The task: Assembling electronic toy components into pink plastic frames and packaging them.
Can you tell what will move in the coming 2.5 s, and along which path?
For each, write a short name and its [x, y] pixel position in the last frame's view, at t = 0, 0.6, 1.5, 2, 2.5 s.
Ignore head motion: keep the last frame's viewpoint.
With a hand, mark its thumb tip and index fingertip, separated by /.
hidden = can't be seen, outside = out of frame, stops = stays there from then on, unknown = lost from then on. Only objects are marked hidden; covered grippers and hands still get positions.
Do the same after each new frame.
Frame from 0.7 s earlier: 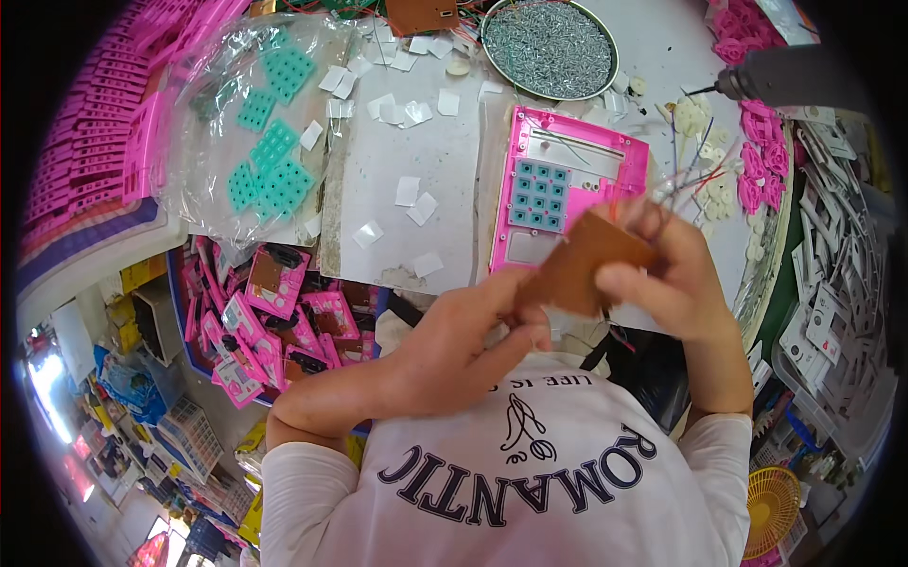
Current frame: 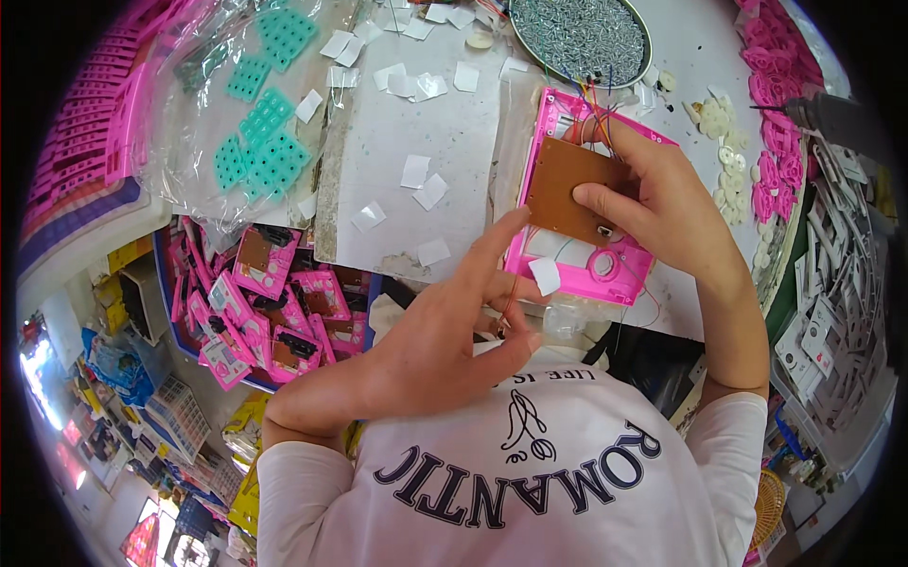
gray electric screwdriver: [837, 119] [837, 119] [837, 119] [837, 119] [819, 73]
left hand: [527, 334]/[515, 213] [531, 292]/[553, 234] [526, 206]/[566, 189] [572, 22]/[562, 15] [594, 16]/outside
right hand: [582, 192]/[578, 145] [593, 255]/[590, 189] [573, 283]/[577, 217] [575, 282]/[581, 226] unknown

